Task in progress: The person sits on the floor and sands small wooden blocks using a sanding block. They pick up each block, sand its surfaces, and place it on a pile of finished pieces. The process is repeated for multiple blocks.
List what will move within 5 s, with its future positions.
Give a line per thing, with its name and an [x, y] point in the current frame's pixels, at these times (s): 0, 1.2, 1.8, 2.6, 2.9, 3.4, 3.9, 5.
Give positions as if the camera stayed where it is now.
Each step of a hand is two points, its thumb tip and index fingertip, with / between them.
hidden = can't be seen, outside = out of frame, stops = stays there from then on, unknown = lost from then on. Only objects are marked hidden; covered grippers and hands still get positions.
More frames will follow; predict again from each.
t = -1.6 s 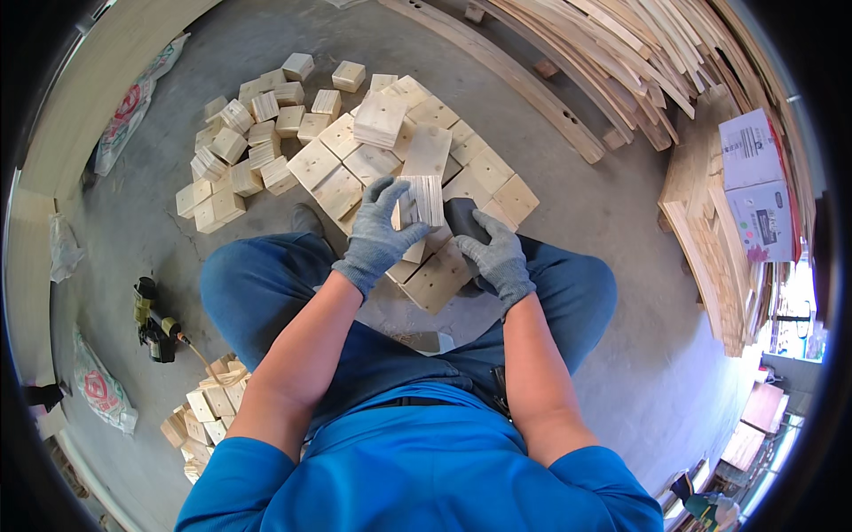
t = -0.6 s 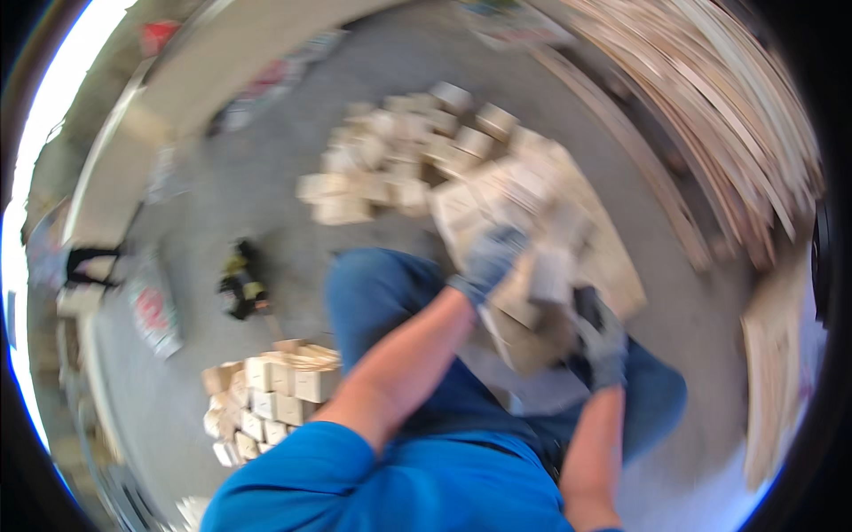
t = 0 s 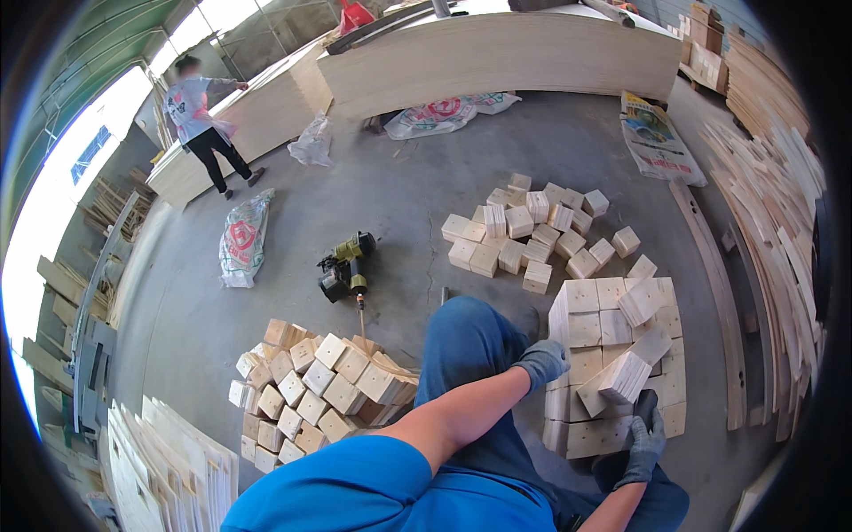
dark gray sanding block: [644, 407] [642, 420] [649, 413] [649, 358] [623, 408] [645, 349] [616, 393] [630, 358]
left hand: [568, 364]/[559, 361] [572, 387]/[578, 352] [610, 402]/[626, 351] [608, 404]/[624, 355] [611, 403]/[626, 357] [608, 404]/[623, 353] [611, 387]/[621, 363] [594, 366]/[602, 357]
right hand: [636, 421]/[654, 407] [631, 429]/[650, 423] [629, 425]/[660, 414] [631, 377]/[657, 354] [603, 429]/[633, 403] [628, 369]/[652, 347] [595, 415]/[623, 390] [612, 379]/[633, 359]

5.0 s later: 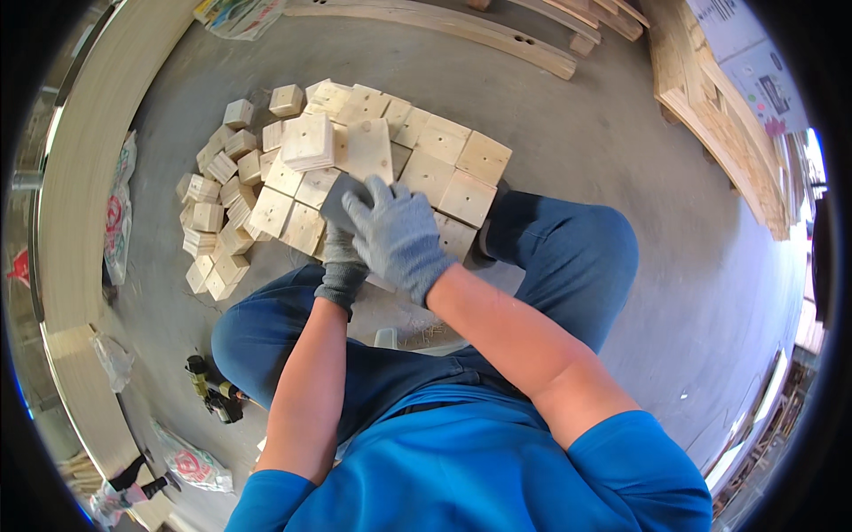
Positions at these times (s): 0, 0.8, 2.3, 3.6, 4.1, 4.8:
layered plywood block: hidden [387, 205] [393, 201] [384, 216] stops
dark gray sanding block: [345, 202] [395, 206] [416, 228] [437, 187] [421, 193] [420, 192]
left hand: [356, 223]/[357, 204] [403, 237]/[360, 191] [399, 238]/[360, 192] [401, 251]/[354, 194] [398, 257]/[349, 201] [399, 270]/[342, 196]
right hand: [358, 236]/[350, 198] [402, 234]/[395, 191] [426, 263]/[419, 214] [441, 215]/[452, 173] [424, 224]/[431, 179] [422, 222]/[430, 179]

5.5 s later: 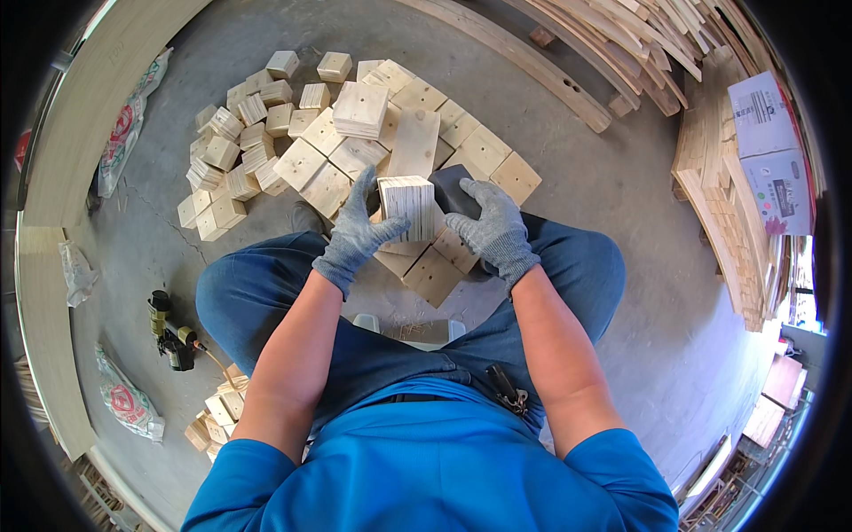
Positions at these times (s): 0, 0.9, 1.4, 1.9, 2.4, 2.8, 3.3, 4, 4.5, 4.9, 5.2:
layered plywood block: [406, 207] [401, 209] [402, 210] [406, 197] [407, 190] [406, 189] stops
left hand: [406, 224]/[370, 172] [396, 206]/[377, 175] [397, 210]/[376, 177] [407, 219]/[373, 165] [415, 220]/[376, 160] [411, 221]/[375, 163] [413, 225]/[383, 169] stops

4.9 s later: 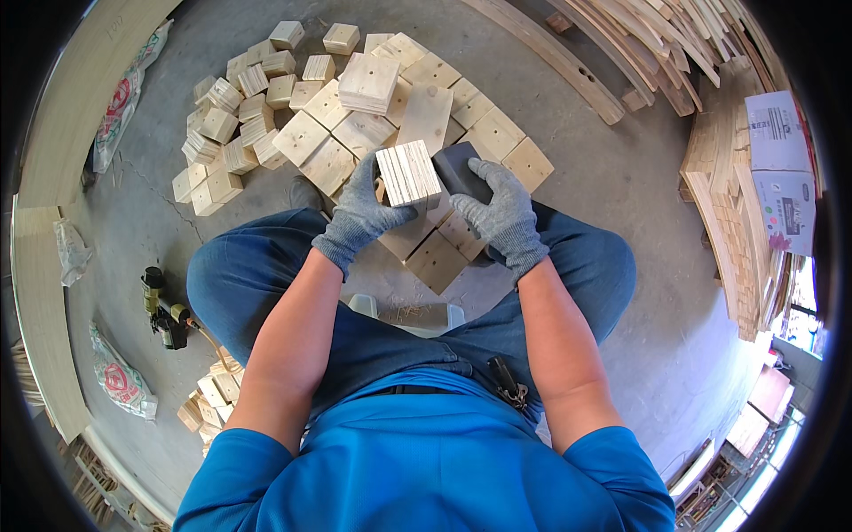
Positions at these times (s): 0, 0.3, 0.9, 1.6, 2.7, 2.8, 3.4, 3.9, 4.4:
dark gray sanding block: [461, 173] [460, 172] [459, 172] [463, 173] [443, 184] [442, 168] [441, 166] [425, 155] [433, 186]
right hand: [453, 202]/[473, 165] [453, 201]/[473, 166] [453, 201]/[473, 166] [457, 200]/[476, 165] [442, 218]/[452, 172] [439, 199]/[448, 156] [438, 203]/[451, 156] [424, 188]/[432, 144] [433, 223]/[441, 175]

